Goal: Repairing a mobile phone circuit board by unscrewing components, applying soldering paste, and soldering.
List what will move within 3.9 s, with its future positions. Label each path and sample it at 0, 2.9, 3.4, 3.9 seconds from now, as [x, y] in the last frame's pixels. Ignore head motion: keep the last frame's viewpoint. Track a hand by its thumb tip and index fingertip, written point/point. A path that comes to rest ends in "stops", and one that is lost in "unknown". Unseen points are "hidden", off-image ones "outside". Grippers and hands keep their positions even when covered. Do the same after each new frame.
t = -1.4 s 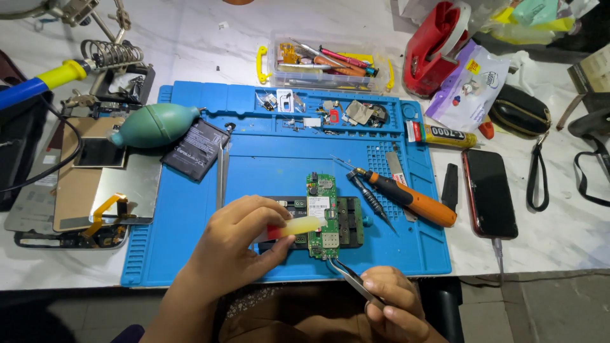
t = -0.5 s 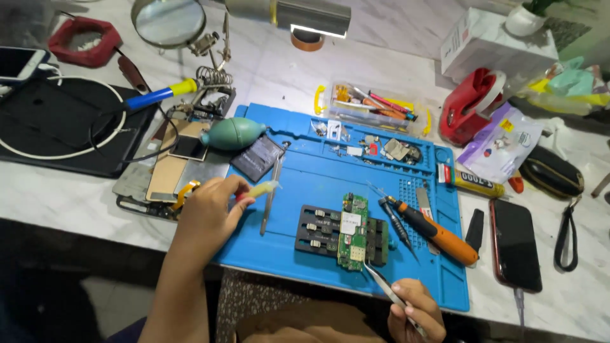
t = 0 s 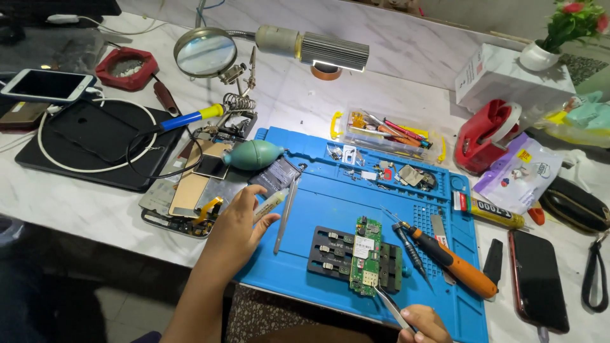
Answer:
curved metal tweezers: [395, 312] hidden [390, 306] [352, 271]
left hand: [277, 217]/[263, 195] [354, 258]/[349, 268] [379, 283]/[379, 274] [378, 275]/[369, 273]

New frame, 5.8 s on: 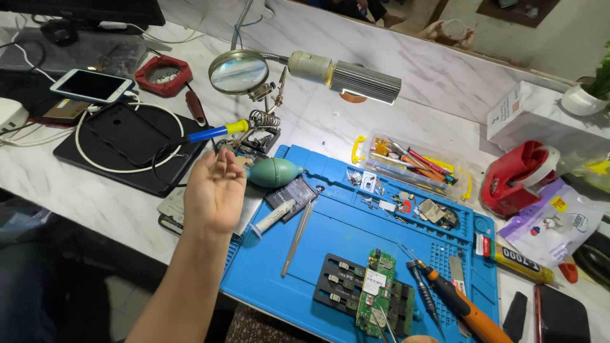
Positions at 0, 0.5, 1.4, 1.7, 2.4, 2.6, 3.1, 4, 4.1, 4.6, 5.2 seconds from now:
curved metal tweezers: hidden outside outside outside outside outside outside outside [435, 322] [433, 270] [421, 262]
blue and yellow soldering iron: [219, 131] [197, 165] [313, 249] [319, 252] [326, 257] [328, 257] [330, 256] [307, 248] [295, 244] [262, 242] [260, 249]
left hand: [212, 153]/[213, 153] [175, 167]/[183, 158] [304, 248]/[295, 239] [312, 252]/[306, 241] [323, 258]/[315, 246] [324, 258]/[318, 246] [326, 259]/[317, 246] [291, 254]/[279, 241] [280, 252]/[267, 239] [255, 250]/[240, 242] [255, 252]/[242, 248]

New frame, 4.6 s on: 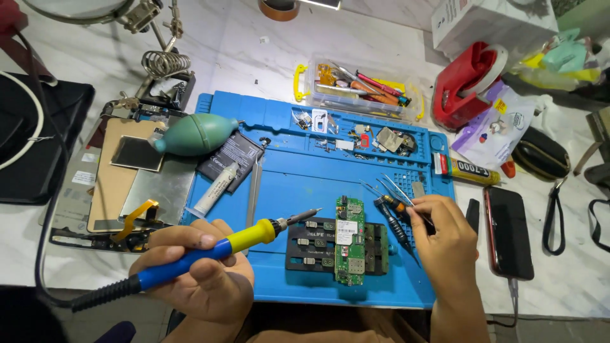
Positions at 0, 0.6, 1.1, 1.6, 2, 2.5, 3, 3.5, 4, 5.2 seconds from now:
blue and yellow soldering iron: [213, 251] [216, 257] [215, 264] [219, 260] [222, 260] [235, 257] [259, 248] [270, 245] [278, 241] [295, 230]
thin solder wire piece: hidden hidden hidden hidden [360, 131] [428, 245] [406, 239] [401, 237] [396, 235] [362, 257]
left hand: [205, 261]/[179, 253] [208, 261]/[187, 258] [207, 269]/[187, 263] [211, 264]/[192, 259] [214, 263]/[195, 258] [228, 263]/[207, 251] [252, 254]/[228, 241] [264, 250]/[241, 237] [272, 243]/[253, 228] [296, 230]/[282, 215]
right hand: [412, 209]/[414, 212] [405, 217]/[399, 203] [353, 157]/[344, 155] [333, 130]/[331, 130] [373, 132]/[364, 128] [451, 255]/[453, 268] [421, 255]/[435, 247] [398, 234]/[393, 223] [408, 230]/[403, 229] [379, 242]/[365, 253]

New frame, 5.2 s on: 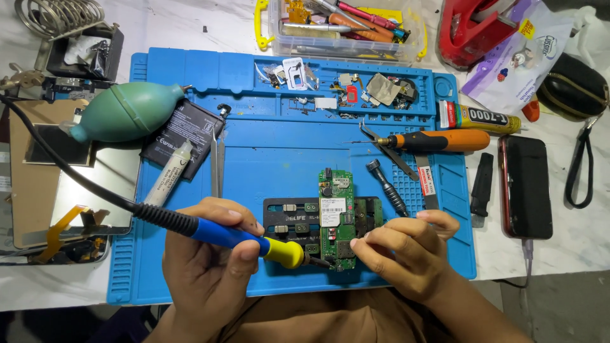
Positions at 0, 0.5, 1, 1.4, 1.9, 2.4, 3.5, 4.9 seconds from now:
blue and yellow soldering iron: [250, 241] [254, 241] [256, 237] [255, 237] [253, 236] [253, 239] [253, 240] [242, 254]
left hand: [249, 244]/[233, 221] [253, 242]/[238, 218] [259, 237]/[244, 215] [256, 240]/[244, 215] [255, 239]/[243, 214] [256, 243]/[241, 219] [253, 242]/[236, 220] [243, 253]/[238, 230]
right hand: [369, 232]/[352, 246] [367, 227]/[352, 245] [366, 224]/[350, 245] [367, 223]/[349, 242] [364, 223]/[350, 241] [361, 223]/[351, 241] [376, 226]/[356, 245] [381, 234]/[367, 244]

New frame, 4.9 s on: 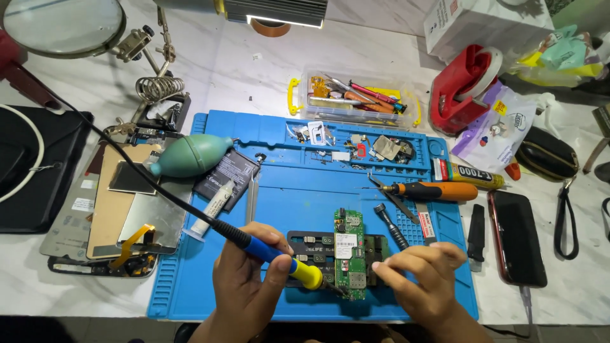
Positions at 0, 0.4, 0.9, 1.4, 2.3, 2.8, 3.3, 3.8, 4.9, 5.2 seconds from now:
blue and yellow soldering iron: [280, 259] [283, 260] [274, 261] [279, 264] [290, 256] stops
thin solder wire piece: [366, 276] [392, 265] [389, 262] [385, 280] [364, 283] [361, 274] [359, 270] [360, 271] stops
left hand: [282, 257]/[277, 242] [282, 255]/[277, 240] [279, 256]/[273, 243] [278, 258]/[270, 243] [288, 252]/[272, 241] [293, 246]/[278, 236] stops
right hand: [386, 261]/[375, 269] [430, 248]/[410, 254] [426, 242]/[407, 250] [413, 263]/[400, 271] [379, 277]/[371, 284] [374, 265]/[366, 275] [371, 258]/[363, 270] [371, 259]/[364, 271] [377, 263]/[367, 274] [374, 264]/[367, 275]

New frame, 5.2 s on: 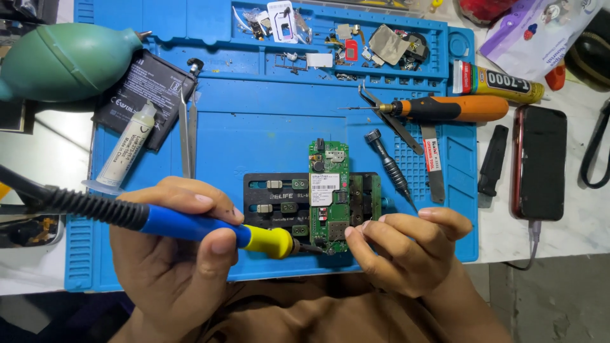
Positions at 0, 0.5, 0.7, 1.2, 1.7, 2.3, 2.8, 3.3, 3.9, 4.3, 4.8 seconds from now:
blue and yellow soldering iron: [222, 233] [223, 233] [222, 235] [228, 235] [226, 237] [229, 234] [229, 236] [219, 246] [216, 251] [233, 244] [237, 239]
thin solder wire piece: [343, 239] [344, 243] [345, 243] [348, 243] [347, 246] [345, 242] [344, 243] [355, 258] hidden hidden hidden
left hand: [223, 231]/[198, 209] [219, 232]/[197, 206] [218, 233]/[197, 206] [221, 229]/[202, 206] [221, 233]/[202, 210] [225, 232]/[202, 206] [222, 235]/[200, 209] [213, 245]/[190, 217] [202, 247]/[181, 222] [224, 238]/[200, 219] [227, 232]/[205, 211]
right hand: [359, 225]/[349, 239] [365, 232]/[349, 240] [362, 229]/[349, 240] [362, 225]/[356, 241] [359, 233]/[354, 244] [361, 226]/[352, 241] [362, 228]/[353, 242] [386, 258]/[371, 260] [348, 215]/[347, 239] [352, 213]/[356, 236] [353, 215]/[350, 233]

